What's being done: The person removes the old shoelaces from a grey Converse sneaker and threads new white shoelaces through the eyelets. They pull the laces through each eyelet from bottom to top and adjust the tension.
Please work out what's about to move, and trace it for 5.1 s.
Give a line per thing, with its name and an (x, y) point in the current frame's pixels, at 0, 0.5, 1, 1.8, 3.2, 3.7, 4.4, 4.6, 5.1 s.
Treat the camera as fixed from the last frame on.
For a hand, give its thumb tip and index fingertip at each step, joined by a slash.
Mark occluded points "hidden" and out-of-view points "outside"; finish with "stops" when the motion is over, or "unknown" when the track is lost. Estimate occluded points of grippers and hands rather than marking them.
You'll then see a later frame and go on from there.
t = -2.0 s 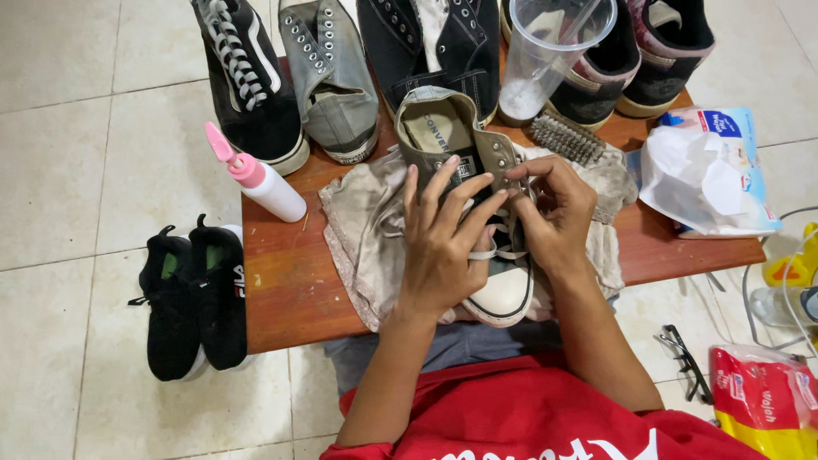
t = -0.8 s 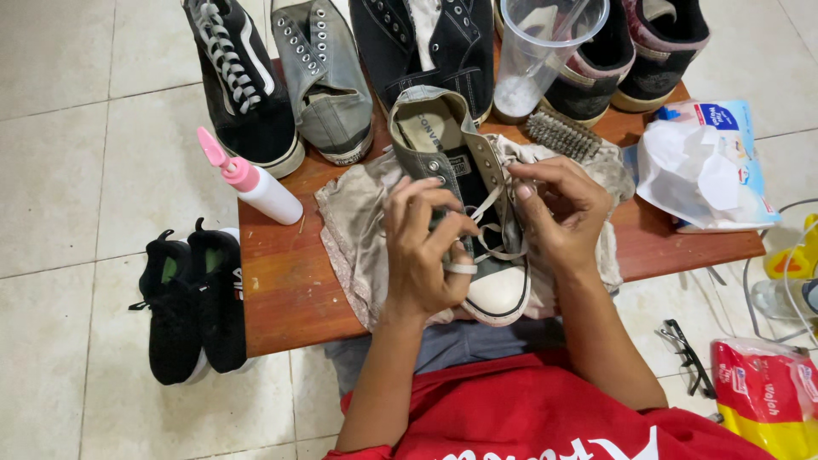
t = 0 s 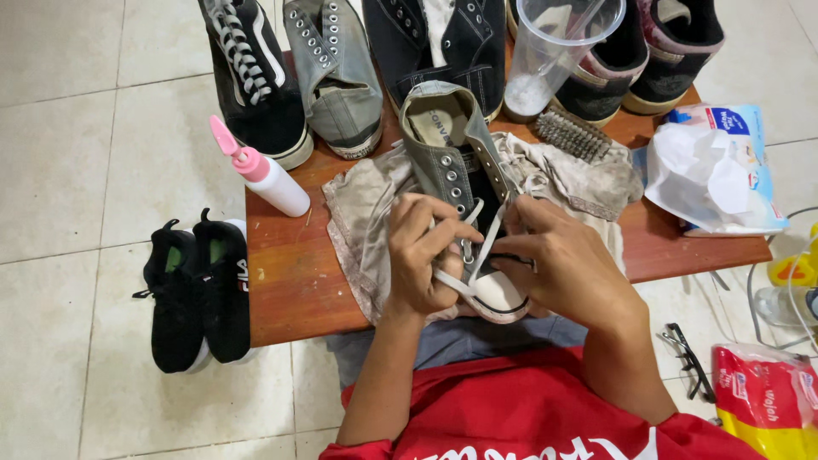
off-white shoelace: (479, 249) (472, 245) (488, 220) (489, 220) (478, 210) (443, 217) (493, 244) (502, 235) (488, 238)
left hand: (456, 246)/(480, 247) (456, 221)/(465, 208) (486, 259)/(505, 191) (486, 270)/(499, 193) (429, 205)/(445, 208) (388, 206)/(397, 203) (438, 235)/(461, 229) (442, 240)/(459, 226) (439, 235)/(457, 223)
right hand: (500, 266)/(498, 257) (496, 262)/(498, 256) (502, 246)/(511, 247) (500, 253)/(509, 245) (492, 269)/(501, 265) (491, 261)/(487, 262) (499, 238)/(498, 247) (525, 216)/(514, 229) (493, 249)/(484, 247)

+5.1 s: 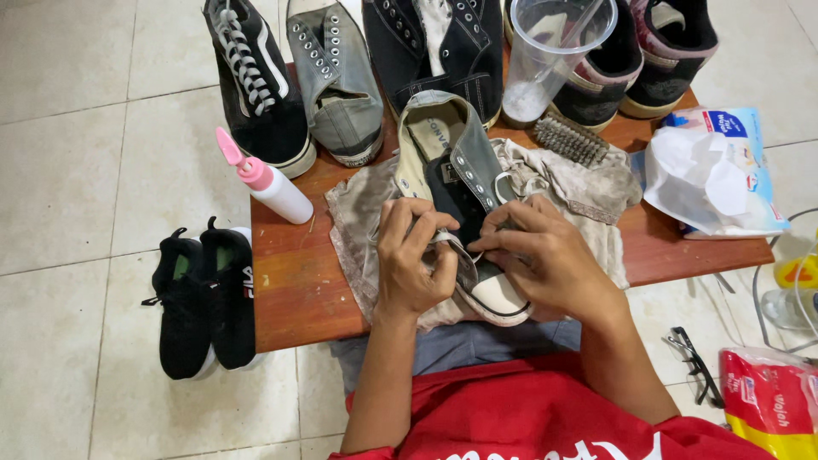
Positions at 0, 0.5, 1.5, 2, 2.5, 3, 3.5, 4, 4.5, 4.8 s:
off-white shoelace: (486, 243) (503, 233) (488, 254) (508, 215) (515, 222) (470, 237) (497, 227) (487, 258) (514, 219) (494, 250)
right hand: (491, 253)/(482, 251) (511, 234)/(512, 230) (482, 263)/(481, 260) (541, 195)/(544, 182) (533, 204)/(534, 202) (483, 265)/(472, 204) (490, 257)/(477, 233) (483, 246)/(473, 225) (536, 193)/(536, 191) (495, 247)/(472, 219)

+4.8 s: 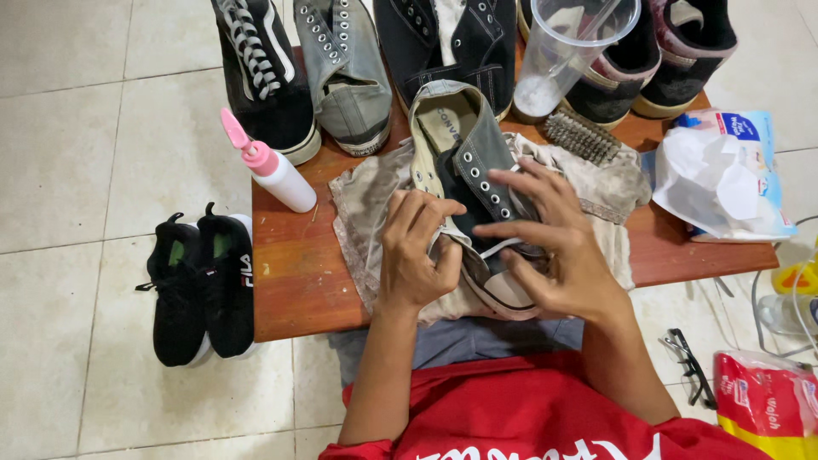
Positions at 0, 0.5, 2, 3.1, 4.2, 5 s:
off-white shoelace: (504, 244) (514, 218) (500, 234) (519, 219) (507, 238) (523, 238)
left hand: (443, 235)/(466, 212) (443, 235)/(465, 216) (459, 239)/(467, 241) (503, 245)/(509, 230) (519, 239)/(514, 233) (506, 190)/(507, 178)
right hand: (505, 242)/(482, 212) (541, 185)/(532, 183) (505, 212)/(494, 211) (519, 248)/(520, 242) (519, 240)/(518, 233) (509, 257)/(512, 231)

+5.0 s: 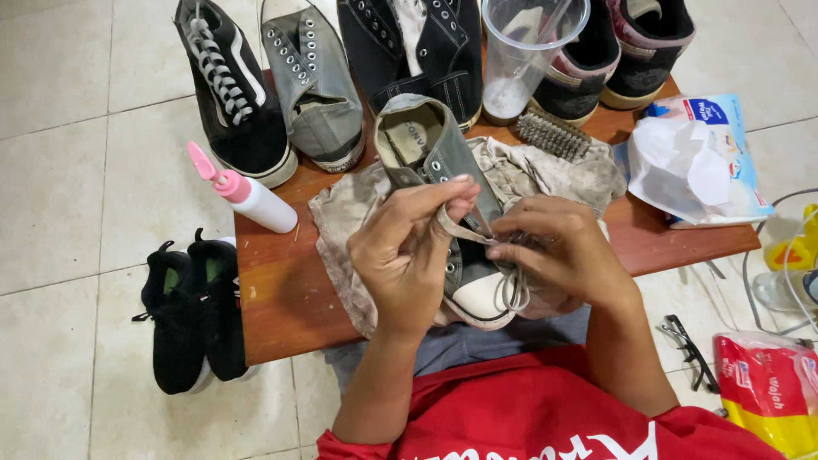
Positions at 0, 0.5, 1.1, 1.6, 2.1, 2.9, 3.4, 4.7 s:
off-white shoelace: (489, 243) (538, 215) (458, 194) (513, 230) (395, 222) (404, 242) (402, 268) (305, 274)
left hand: (462, 200)/(462, 188) (500, 253)/(471, 168) (466, 206)/(419, 170) (517, 254)/(510, 226) (374, 206)/(402, 207) (432, 239)/(440, 244) (435, 256)/(420, 279) (306, 323)/(330, 268)
right hand: (485, 261)/(485, 234) (549, 185)/(551, 186) (480, 261)/(477, 222) (517, 232)/(541, 223) (500, 219)/(501, 218) (471, 240)/(470, 238) (456, 260)/(434, 232) (380, 279)/(356, 252)

